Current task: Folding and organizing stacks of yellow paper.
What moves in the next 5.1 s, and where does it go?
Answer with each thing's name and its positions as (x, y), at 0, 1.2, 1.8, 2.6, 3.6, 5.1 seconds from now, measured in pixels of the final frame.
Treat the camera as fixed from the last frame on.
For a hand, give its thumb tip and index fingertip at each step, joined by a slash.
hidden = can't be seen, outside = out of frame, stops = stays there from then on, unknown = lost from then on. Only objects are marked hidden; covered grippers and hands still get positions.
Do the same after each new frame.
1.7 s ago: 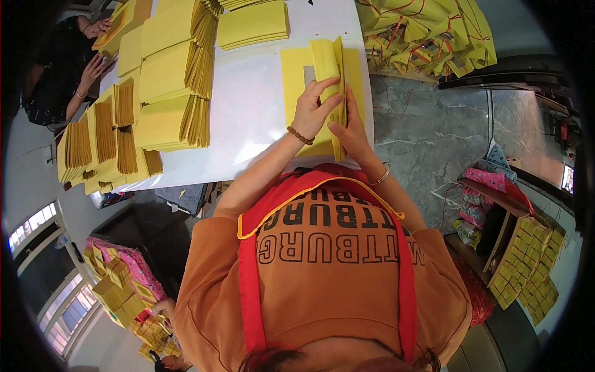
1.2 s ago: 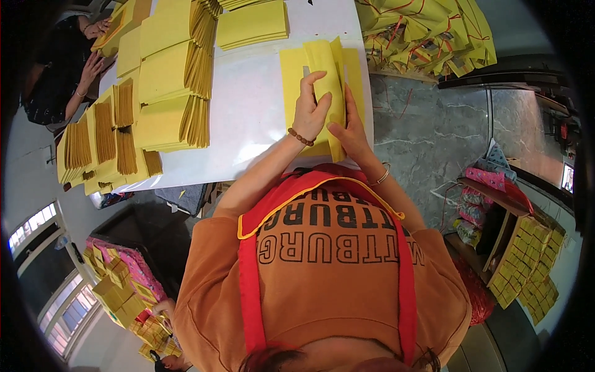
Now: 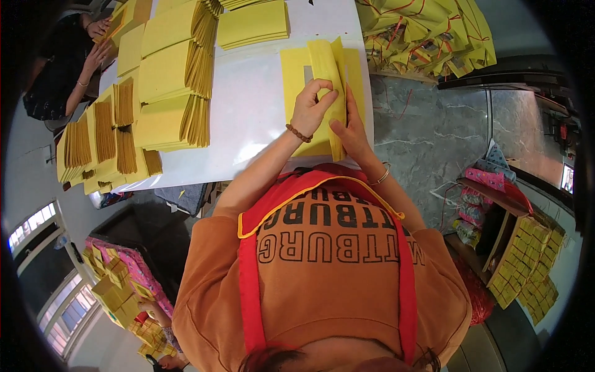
bunch of yellow paper sheets with silver foil: (323, 84) (323, 90) (322, 94) (329, 90) (332, 62) (328, 104)
left hand: (334, 95)/(331, 89) (337, 94)/(319, 65) (330, 90)/(328, 71) (286, 74)/(285, 60) (273, 71)/(262, 41) (301, 125)/(299, 116)
right hand: (327, 120)/(343, 86) (345, 102)/(354, 84) (349, 104)/(344, 89) (386, 132)/(402, 78) (370, 86)/(368, 73) (362, 120)/(359, 118)

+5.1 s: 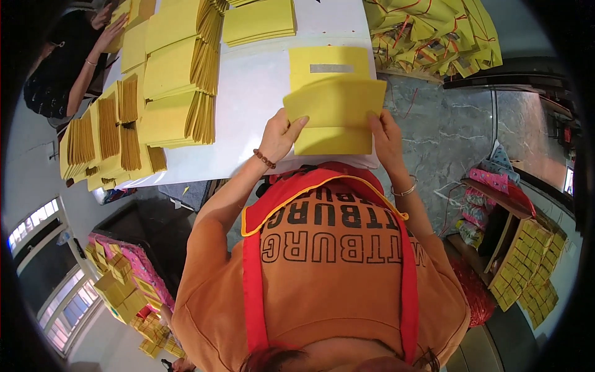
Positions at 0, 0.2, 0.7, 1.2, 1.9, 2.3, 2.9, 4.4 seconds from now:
bunch of yellow paper sheets with silver foil: (335, 102) (333, 98) (330, 100) (330, 100) (332, 99) (331, 100) (332, 100) (264, 12)
left hand: (307, 124)/(305, 114) (305, 113)/(299, 100) (305, 115)/(284, 85) (306, 111)/(285, 83) (346, 110)/(342, 83) (344, 115)/(342, 84) (321, 97)/(320, 76) (249, 31)/(267, 10)
right hand: (369, 119)/(365, 117) (366, 108)/(366, 104) (364, 107)/(368, 99) (358, 107)/(367, 98) (358, 108)/(366, 99) (357, 115)/(369, 100) (313, 154)/(321, 119) (348, 130)/(361, 105)

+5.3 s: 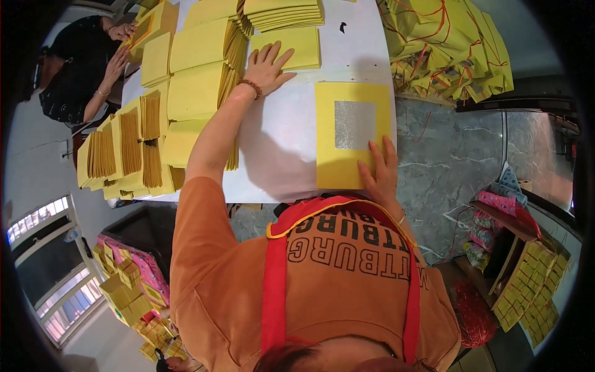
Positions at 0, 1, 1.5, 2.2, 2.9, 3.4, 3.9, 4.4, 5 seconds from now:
left hand: (287, 71)/(292, 50) (365, 129)/(372, 122) (375, 119)/(369, 116) (361, 119)/(361, 124) (354, 117)/(355, 122) (365, 120)/(363, 121) (366, 124)/(363, 118) (359, 124)/(359, 120) (364, 124)/(363, 109)
right hand: (361, 165)/(373, 144) (376, 155)/(391, 138) (364, 161)/(381, 140) (374, 153)/(391, 130) (383, 133)/(386, 114) (353, 145)/(373, 119) (340, 160)/(372, 120) (344, 161)/(368, 121) (338, 163)/(367, 121)

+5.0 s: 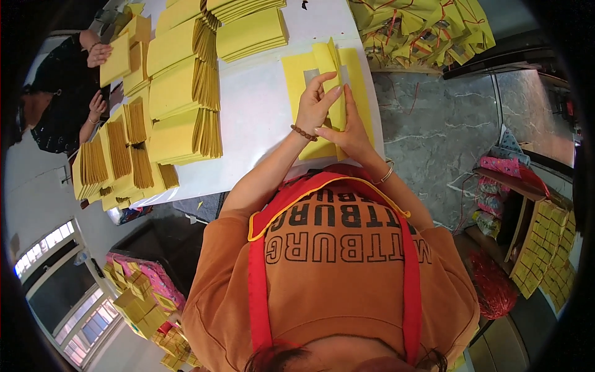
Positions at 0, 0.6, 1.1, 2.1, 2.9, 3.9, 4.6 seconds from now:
left hand: (337, 89)/(335, 75) (338, 91)/(334, 76) (329, 90)/(327, 80) (331, 91)/(329, 85) (336, 95)/(334, 83) (333, 93)/(332, 82) (330, 92)/(327, 87)

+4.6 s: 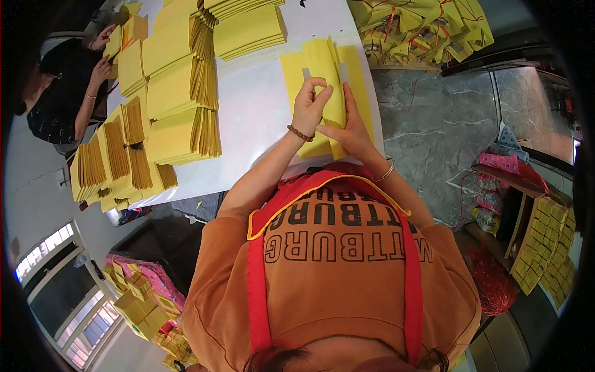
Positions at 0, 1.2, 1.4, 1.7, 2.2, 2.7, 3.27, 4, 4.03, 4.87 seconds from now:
right hand: (319, 128)/(342, 86) (319, 127)/(342, 87) (318, 128)/(341, 87) (326, 116)/(345, 85) (324, 119)/(344, 85) (325, 120)/(344, 85) (326, 116)/(344, 84) (333, 111)/(347, 83) stops

